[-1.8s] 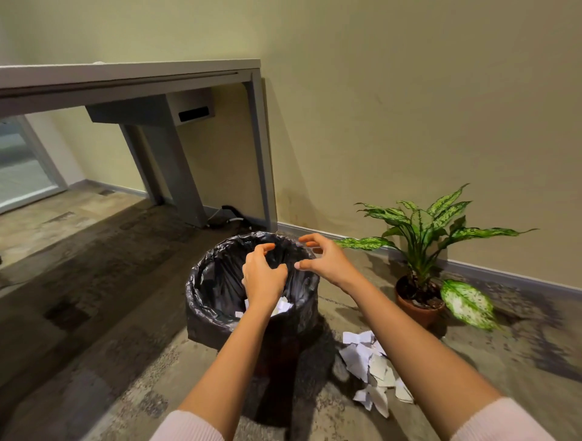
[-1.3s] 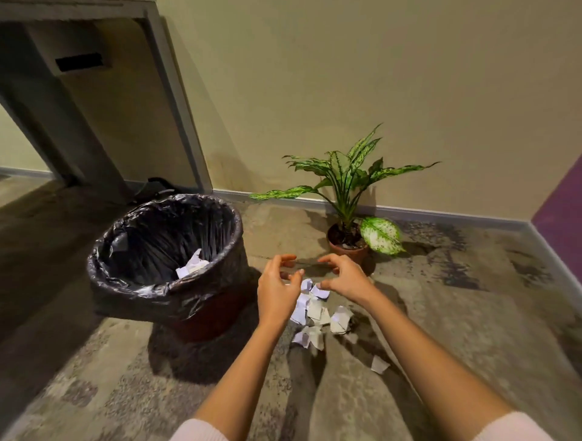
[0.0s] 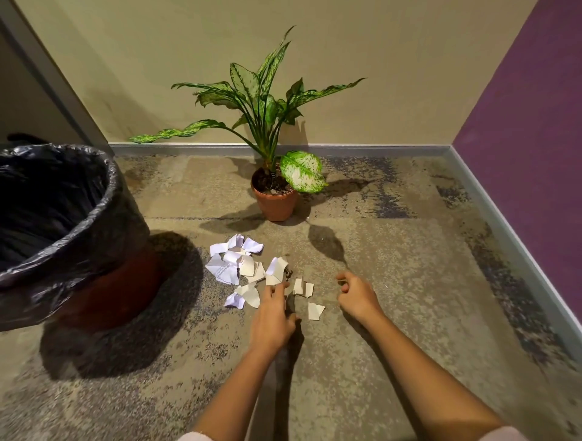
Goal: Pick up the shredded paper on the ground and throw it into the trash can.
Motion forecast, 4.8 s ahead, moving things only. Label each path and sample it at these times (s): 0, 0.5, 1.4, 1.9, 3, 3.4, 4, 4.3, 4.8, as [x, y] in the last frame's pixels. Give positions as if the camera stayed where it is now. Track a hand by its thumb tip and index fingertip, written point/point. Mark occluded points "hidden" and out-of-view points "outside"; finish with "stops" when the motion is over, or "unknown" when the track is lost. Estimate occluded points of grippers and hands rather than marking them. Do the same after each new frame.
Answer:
left hand: [298, 317]/[289, 286] [271, 303]/[267, 281] [285, 266]/[283, 255] [285, 265]/[281, 252] [319, 235]/[318, 236] [321, 239]/[320, 238] [318, 261]/[315, 251] [304, 264]/[302, 259] [299, 275]/[297, 270]
right hand: [343, 296]/[335, 279] [310, 284]/[300, 273] [319, 241]/[323, 236] [309, 215]/[309, 213] [341, 240]/[335, 237] [343, 240]/[336, 238] [371, 273]/[369, 271] [386, 285]/[383, 281] [404, 299]/[403, 296]

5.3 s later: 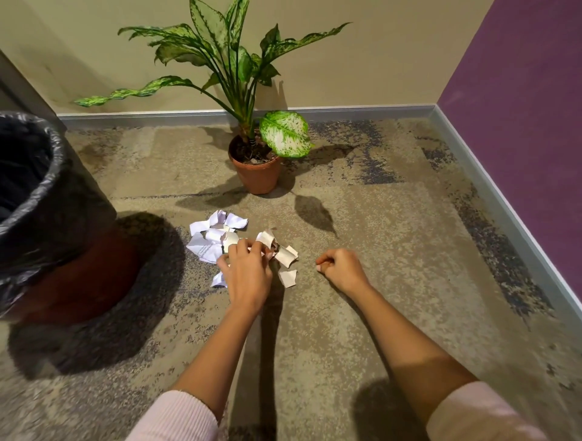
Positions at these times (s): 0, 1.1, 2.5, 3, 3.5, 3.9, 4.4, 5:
bunch of torn paper scraps: [221, 236] [227, 239] [191, 174] outside [20, 227] stops
small beige paper scrap: [287, 278] [287, 278] [287, 278] [287, 278] [287, 278] [287, 278] [287, 278] [267, 259]
left hand: [265, 255]/[258, 250] [237, 266]/[192, 219] [169, 182]/[169, 181] outside outside [29, 141]/[21, 122] [228, 267]/[212, 251] [208, 280]/[209, 281]
right hand: [319, 267]/[314, 263] [237, 255]/[240, 205] [187, 184]/[178, 167] outside outside [68, 138]/[56, 134] [262, 265]/[265, 256] [265, 260]/[264, 261]

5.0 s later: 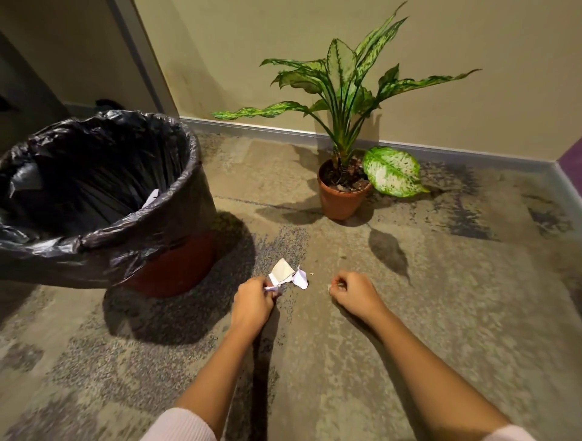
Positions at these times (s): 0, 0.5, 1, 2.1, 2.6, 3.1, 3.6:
crumpled lilac paper scrap: [272, 287] [279, 272] [266, 270] [250, 253] [184, 143] hidden hidden
folded cream paper scrap: [282, 271] [286, 268] [284, 279] [257, 244] [200, 129] hidden hidden
small white paper scrap: [300, 279] [300, 279] [304, 280] [320, 275] [251, 165] hidden hidden
left hand: [273, 292]/[274, 293] [285, 283]/[281, 273] [272, 276]/[265, 281] [264, 253]/[255, 262] [210, 137]/[196, 153] [99, 167]/[78, 159] [89, 144]/[97, 147]
right hand: [331, 288]/[330, 289] [316, 274]/[313, 272] [307, 275]/[307, 278] [324, 271]/[323, 272] [250, 160]/[252, 164] [105, 155]/[107, 149] [126, 139]/[122, 142]

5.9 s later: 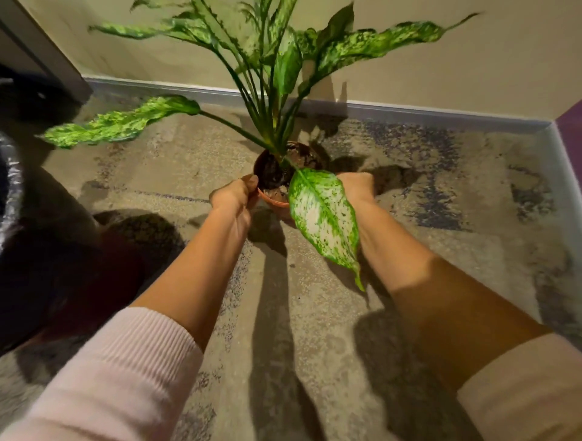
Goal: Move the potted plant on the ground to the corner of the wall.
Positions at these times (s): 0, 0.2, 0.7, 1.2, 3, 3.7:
potted plant with variegated leaves: [284, 141] [306, 149] [500, 128] outside outside outside
left hand: [257, 184]/[258, 180] [272, 193]/[273, 185] [401, 220]/[394, 211] [481, 203]/[485, 194] [494, 183]/[505, 178] outside
right hand: [333, 176]/[328, 177] [343, 190]/[346, 187] [517, 220]/[504, 218] [577, 224]/[567, 222] [577, 227]/[566, 229] outside

